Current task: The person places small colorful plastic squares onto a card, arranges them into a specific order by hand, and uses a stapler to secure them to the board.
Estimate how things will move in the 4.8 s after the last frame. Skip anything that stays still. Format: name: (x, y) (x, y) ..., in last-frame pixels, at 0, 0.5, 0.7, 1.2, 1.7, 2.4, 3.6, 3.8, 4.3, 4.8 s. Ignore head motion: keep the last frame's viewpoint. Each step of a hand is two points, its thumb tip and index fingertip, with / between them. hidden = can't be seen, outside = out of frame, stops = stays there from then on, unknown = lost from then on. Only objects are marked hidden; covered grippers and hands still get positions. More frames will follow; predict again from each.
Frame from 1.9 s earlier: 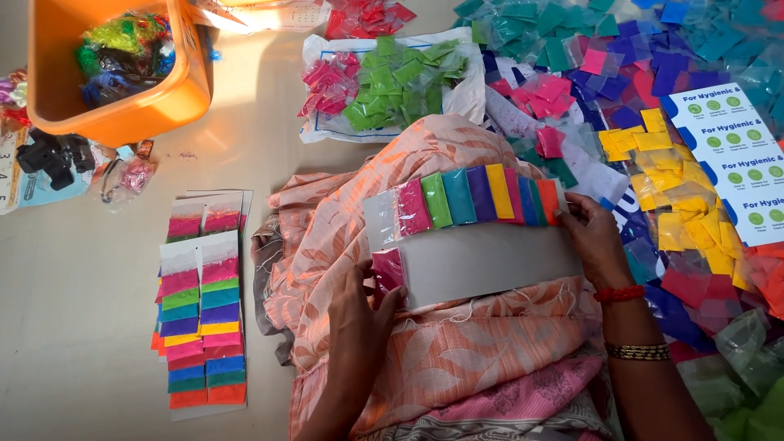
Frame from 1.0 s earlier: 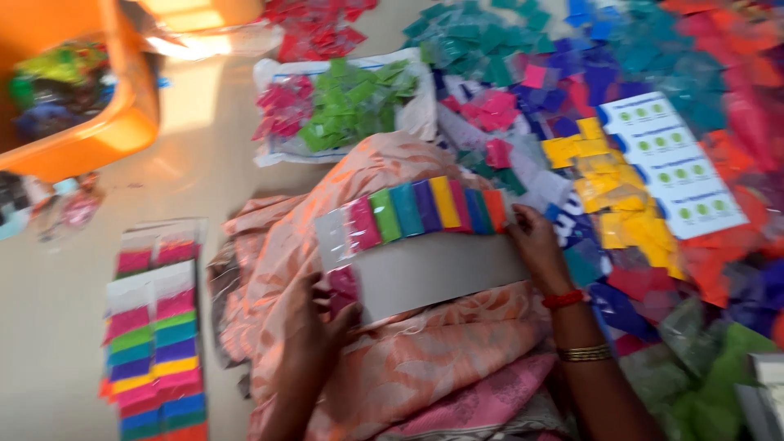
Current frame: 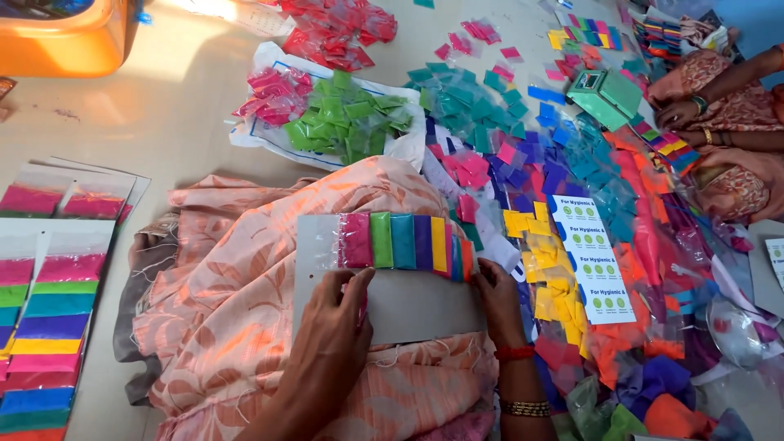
pink plastic packet: (358, 306) (356, 299) (357, 297) (359, 297) (361, 293) stops
left hand: (362, 321)/(367, 268) (361, 329)/(373, 285) (365, 329)/(372, 288) (371, 333)/(373, 292) (383, 338)/(381, 295) (385, 335)/(387, 296) stops
right hand: (475, 272)/(477, 259) (470, 269)/(475, 256) (468, 269)/(474, 256) (468, 267)/(474, 254) (471, 253)/(478, 235) (483, 309)/(490, 297) (476, 334)/(488, 314) (472, 338)/(487, 316) (521, 302)/(523, 297) (483, 278)/(489, 279)

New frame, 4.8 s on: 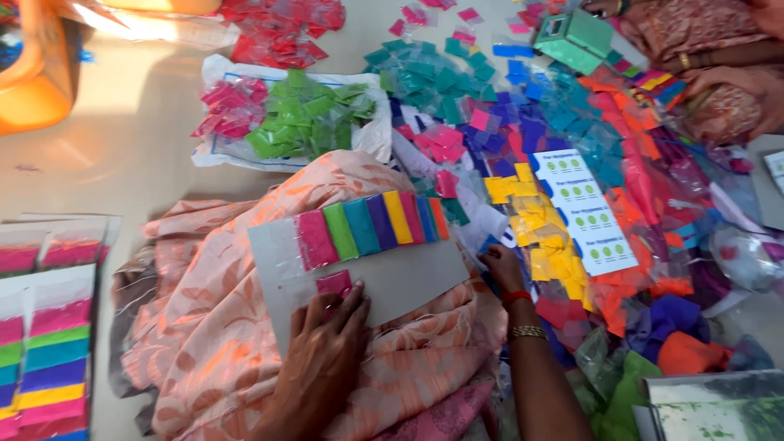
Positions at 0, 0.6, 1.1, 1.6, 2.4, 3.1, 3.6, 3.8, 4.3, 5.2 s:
grey card with a row of colorful packets: (358, 263) (358, 265) (356, 263) (358, 267) (352, 270) (374, 277) (380, 287) (382, 306) (382, 312) (375, 279)
pink plastic packet: (337, 292) (336, 291) (335, 296) (332, 300) (333, 304) (364, 319) (387, 322) (384, 329) (383, 335) (375, 325)
left hand: (365, 335)/(363, 296) (368, 333)/(365, 300) (362, 376)/(364, 333) (357, 365)/(361, 330) (360, 357)/(362, 334) (321, 308)/(315, 273) (345, 336)/(318, 298) (310, 336)/(317, 317) (305, 348)/(319, 332) (307, 313)/(297, 278)
right hand: (480, 254)/(487, 254) (463, 302)/(478, 276) (460, 301)/(474, 276) (461, 242)/(455, 230) (453, 268)/(445, 262) (477, 244)/(473, 235) (398, 169)/(394, 159) (361, 181)/(353, 168) (344, 203)/(337, 178) (404, 323)/(385, 307)

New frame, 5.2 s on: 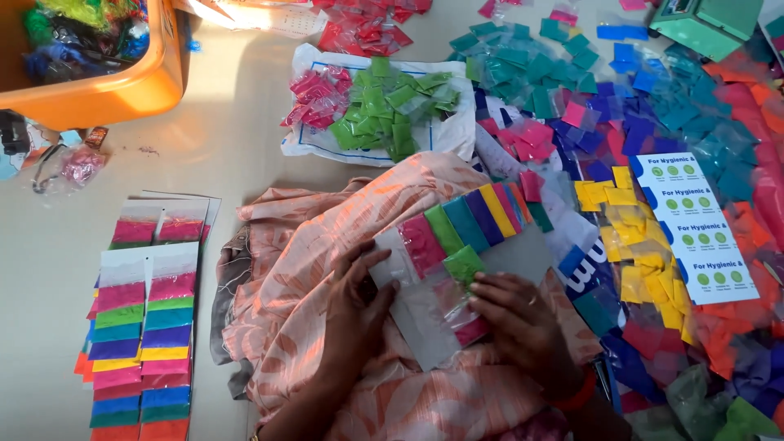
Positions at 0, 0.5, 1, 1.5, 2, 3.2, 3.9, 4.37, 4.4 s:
grey card with a row of colorful packets: (463, 267) (459, 254) (455, 251) stops
pink plastic packet: (459, 312) (439, 294) (439, 285) stops
left hand: (395, 291)/(388, 256) (388, 277)/(381, 243) (454, 334)/(441, 306) (450, 331)/(437, 312) stops
right hand: (490, 316)/(473, 297) (475, 321)/(464, 297) (479, 314)/(469, 291) (480, 318)/(468, 296) (476, 317)/(466, 297) (478, 318)/(450, 292) stops

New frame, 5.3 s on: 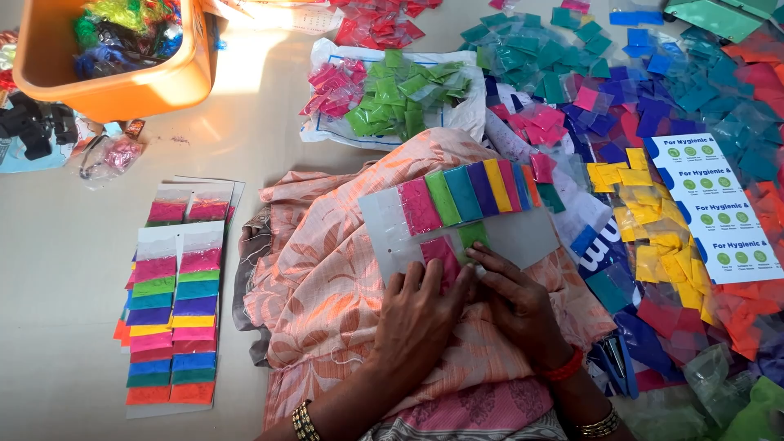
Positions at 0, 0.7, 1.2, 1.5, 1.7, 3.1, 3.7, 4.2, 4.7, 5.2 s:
pink plastic packet: (441, 261) (440, 259) (438, 256) (435, 255) (418, 258) (438, 254) stops
left hand: (452, 300)/(463, 262) (450, 307)/(446, 286) (446, 300)/(443, 289) (442, 290)/(435, 285) (419, 285)/(409, 284) (439, 292)/(431, 284) (439, 292)/(432, 281) (443, 292)/(436, 279) (444, 292)/(438, 279) (385, 262)/(354, 226)
right hand: (488, 289)/(474, 271) (484, 289)/(466, 267) (486, 285)/(468, 263) (485, 284)/(467, 263) (479, 283)/(462, 263) (474, 286)/(459, 265) (473, 282)/(461, 261) (472, 283)/(456, 259) stops

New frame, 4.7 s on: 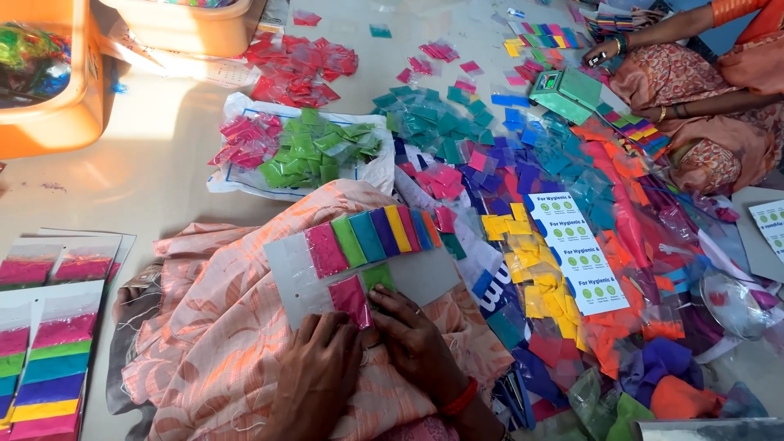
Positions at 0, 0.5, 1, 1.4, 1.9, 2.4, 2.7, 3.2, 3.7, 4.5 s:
left hand: (359, 342)/(352, 329) (297, 317)/(260, 282) (313, 314)/(301, 285) (317, 317)/(312, 299) stops

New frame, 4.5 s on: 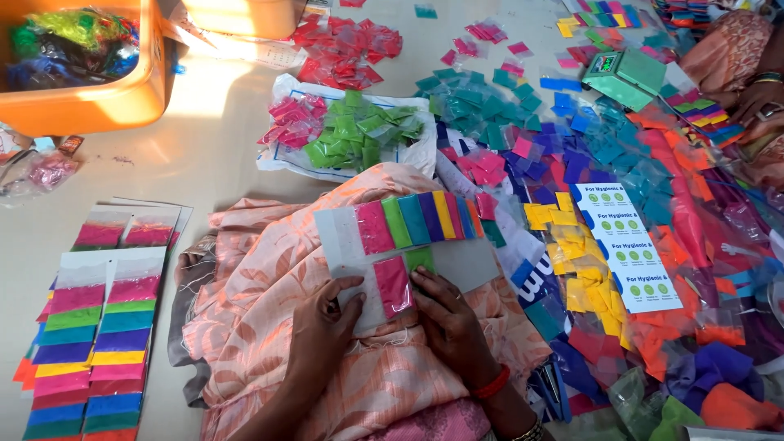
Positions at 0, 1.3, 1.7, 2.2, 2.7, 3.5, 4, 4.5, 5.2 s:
left hand: (361, 299)/(360, 284) (362, 299)/(358, 281) (361, 299)/(358, 282) (363, 299)/(359, 281) (412, 321)/(406, 279) (403, 320)/(410, 288) stops

